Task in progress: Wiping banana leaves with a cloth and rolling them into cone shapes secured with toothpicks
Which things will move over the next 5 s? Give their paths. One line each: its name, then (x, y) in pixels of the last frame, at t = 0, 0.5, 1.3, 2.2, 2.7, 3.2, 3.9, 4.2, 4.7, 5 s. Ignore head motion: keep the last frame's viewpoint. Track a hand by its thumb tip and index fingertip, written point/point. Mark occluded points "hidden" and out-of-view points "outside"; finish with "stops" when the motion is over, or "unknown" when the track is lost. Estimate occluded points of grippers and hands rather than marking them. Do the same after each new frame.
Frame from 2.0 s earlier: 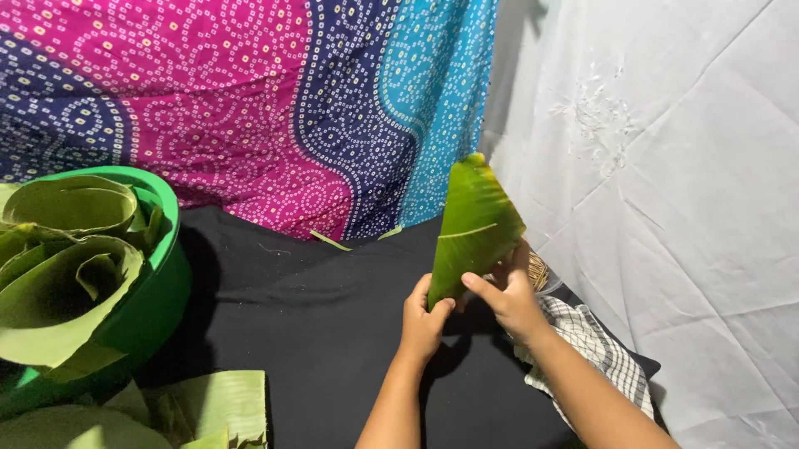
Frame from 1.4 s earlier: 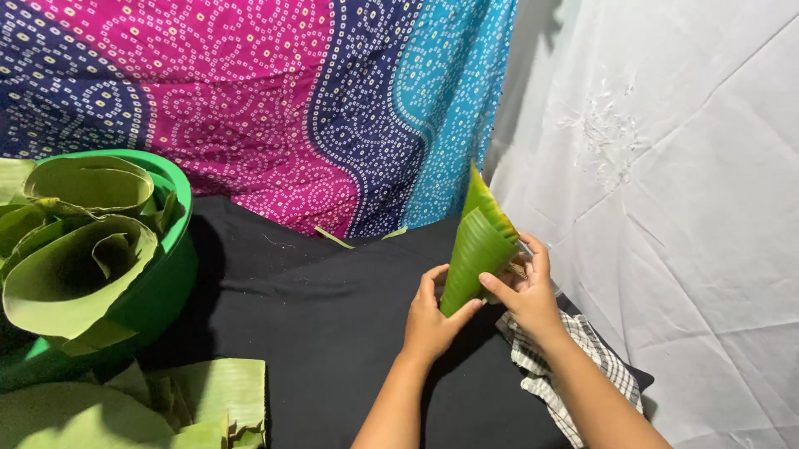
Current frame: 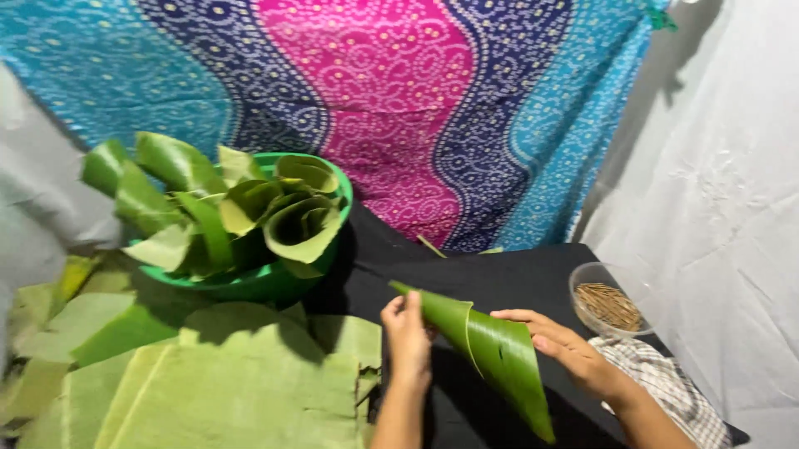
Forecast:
rolled banana leaf cone: (492, 347) (435, 265) (311, 190) (287, 216) stops
rectangular banana leaf piece: (243, 393) (243, 393) (243, 393) (246, 425) (343, 364) (469, 368) (483, 335) stops
black-and-white checked cloth: (662, 387) (662, 387) (662, 387) (662, 387) (662, 387) (662, 387) (633, 377) (435, 369) (434, 343) (514, 329)
left hand: (409, 297)/(408, 298) (472, 312)/(397, 239) (310, 210)/(296, 199) (214, 410)/(145, 387) (250, 376)/(246, 377) (384, 388)/(379, 372) (389, 430)/(378, 386) (389, 438)/(384, 390) (389, 442)/(382, 395) (388, 445)/(383, 395)
right hand: (535, 340)/(498, 319) (460, 295)/(453, 248) (324, 227)/(322, 211) (352, 371)/(353, 331) (445, 270)/(445, 266) (532, 288)/(528, 282) (639, 350)/(630, 329) (434, 357)/(434, 342) (424, 373)/(404, 336) (504, 342)/(498, 308)

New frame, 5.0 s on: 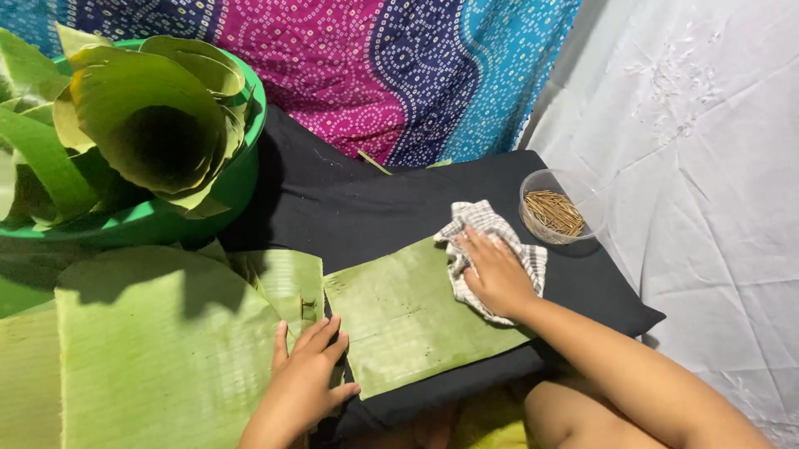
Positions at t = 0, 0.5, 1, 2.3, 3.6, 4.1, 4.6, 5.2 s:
rectangular banana leaf piece: (422, 314) (441, 265) (488, 300) (488, 300) (488, 300) (488, 300) (488, 300) (485, 279)
black-and-white checked cloth: (493, 262) (407, 339) (514, 296) (414, 289) (405, 330) (521, 291) (605, 280) (633, 304)
left hand: (354, 392)/(343, 343) (345, 387)/(331, 372) (346, 396)/(335, 350) (343, 394)/(334, 346) (347, 389)/(335, 354) (343, 391)/(334, 344) (362, 396)/(357, 354) (340, 349)/(343, 336)
right hand: (470, 271)/(461, 236) (360, 373)/(347, 319) (483, 312)/(467, 271) (370, 308)/(365, 265) (371, 363)/(350, 314) (512, 306)/(485, 286) (587, 316)/(558, 275) (553, 217)/(545, 211)

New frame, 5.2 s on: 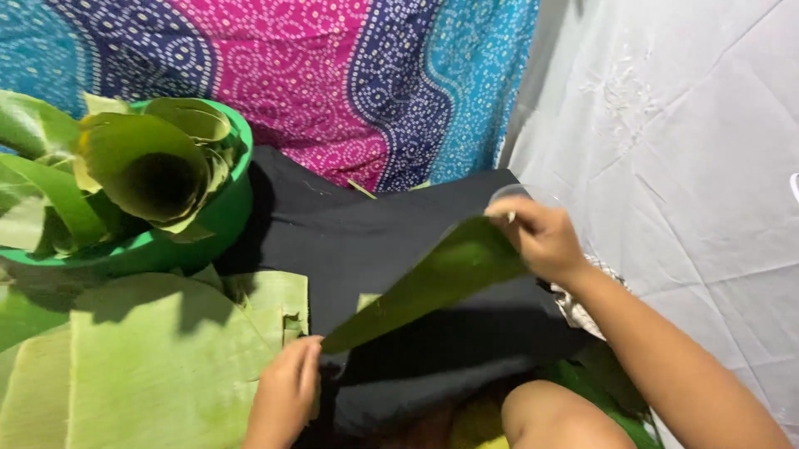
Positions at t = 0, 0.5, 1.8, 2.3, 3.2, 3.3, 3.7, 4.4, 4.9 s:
rectangular banana leaf piece: (431, 281) (397, 306) (332, 271) (332, 271) (332, 271) (332, 271) (332, 271) (332, 271) (391, 269)
black-and-white checked cloth: (584, 303) (584, 303) (366, 326) (464, 266) (463, 299) (413, 312) (440, 267) (553, 282) (561, 290)
left hand: (316, 355)/(320, 343) (308, 294)/(310, 283) (312, 364)/(312, 317) (321, 384)/(312, 325) (334, 382)/(311, 328) (333, 383)/(311, 329) (334, 386)/(312, 336) (362, 388)/(351, 342) (326, 354)/(340, 327)
right hand: (495, 223)/(489, 218) (495, 212)/(488, 195) (329, 332)/(331, 294) (413, 273)/(423, 241) (414, 301)/(418, 270) (364, 325)/(359, 294) (403, 272)/(400, 245) (513, 294)/(512, 270) (544, 281)/(488, 319)

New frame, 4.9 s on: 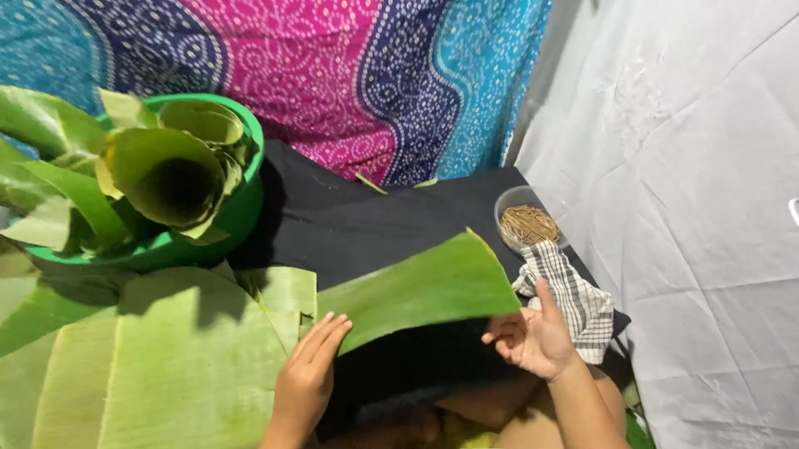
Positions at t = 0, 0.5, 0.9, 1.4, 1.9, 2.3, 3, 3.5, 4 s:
rectangular banana leaf piece: (418, 287) (396, 289) (407, 305) (412, 338) (400, 377) (407, 355) (478, 269) (522, 167) (518, 164)
left hand: (334, 350)/(349, 324) (331, 322)/(319, 284) (288, 303)/(292, 280) (384, 363)/(391, 305) (363, 440)/(404, 319) (386, 364)/(407, 348) (398, 312)/(426, 320) (455, 211)/(477, 213) (469, 219)/(467, 215)
right hand: (547, 280)/(491, 316) (432, 247)/(429, 236) (420, 319)/(417, 310) (427, 347)/(413, 345) (440, 336)/(438, 346) (450, 319)/(434, 329) (491, 253)/(483, 258) (518, 228)/(520, 225) (514, 232)/(520, 234)

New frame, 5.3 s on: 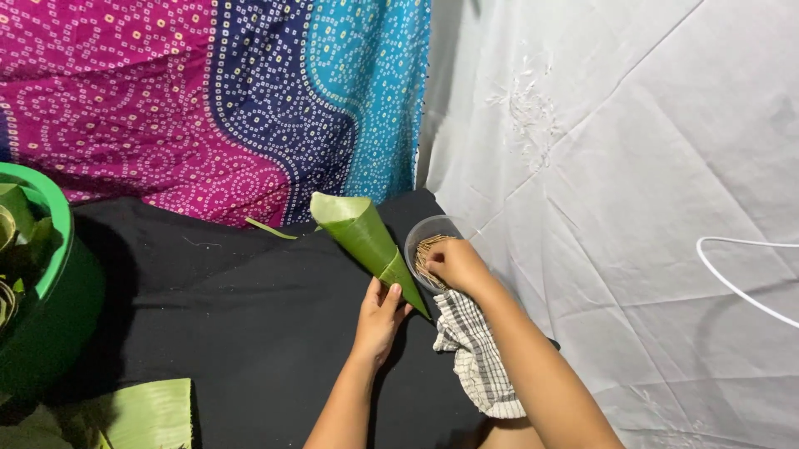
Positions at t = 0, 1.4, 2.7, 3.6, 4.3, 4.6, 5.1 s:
rectangular banana leaf piece: (372, 246) (375, 238) (372, 230) (323, 313) (313, 349) (308, 361) (294, 378)
left hand: (397, 286)/(383, 267) (397, 289)/(385, 266) (389, 296)/(386, 277) (318, 445)/(298, 394) outside/(268, 397) outside/(278, 401) outside/(245, 397)
right hand: (430, 268)/(430, 267) (415, 276)/(416, 270) (415, 290)/(417, 266) (301, 393)/(325, 330) (296, 406)/(342, 323) (313, 408)/(339, 314) (336, 363)/(348, 302)

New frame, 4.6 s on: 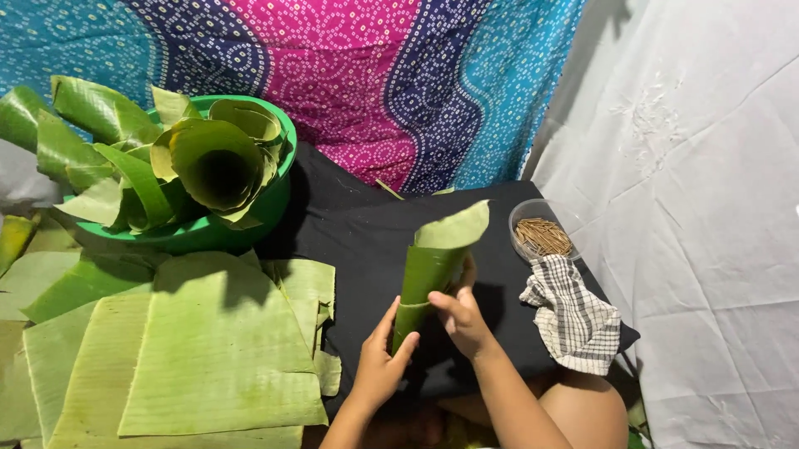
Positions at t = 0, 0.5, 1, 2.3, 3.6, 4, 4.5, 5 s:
rectangular banana leaf piece: (431, 272) (419, 280) (400, 298) (420, 344) (425, 299) (411, 294) (390, 359) (385, 301)
left hand: (413, 340)/(399, 299) (383, 315)/(383, 284) (356, 308)/(359, 277) (370, 316)/(367, 275) (354, 313)/(386, 310) (354, 321)/(352, 308) (291, 306)/(300, 313) (351, 296)/(324, 268)
right hand: (435, 300)/(459, 244) (450, 280)/(462, 243) (457, 291)/(440, 278) (459, 328)/(465, 346) (447, 293)/(447, 282) (435, 317)/(433, 275) (427, 330)/(415, 259) (405, 281)/(379, 258)

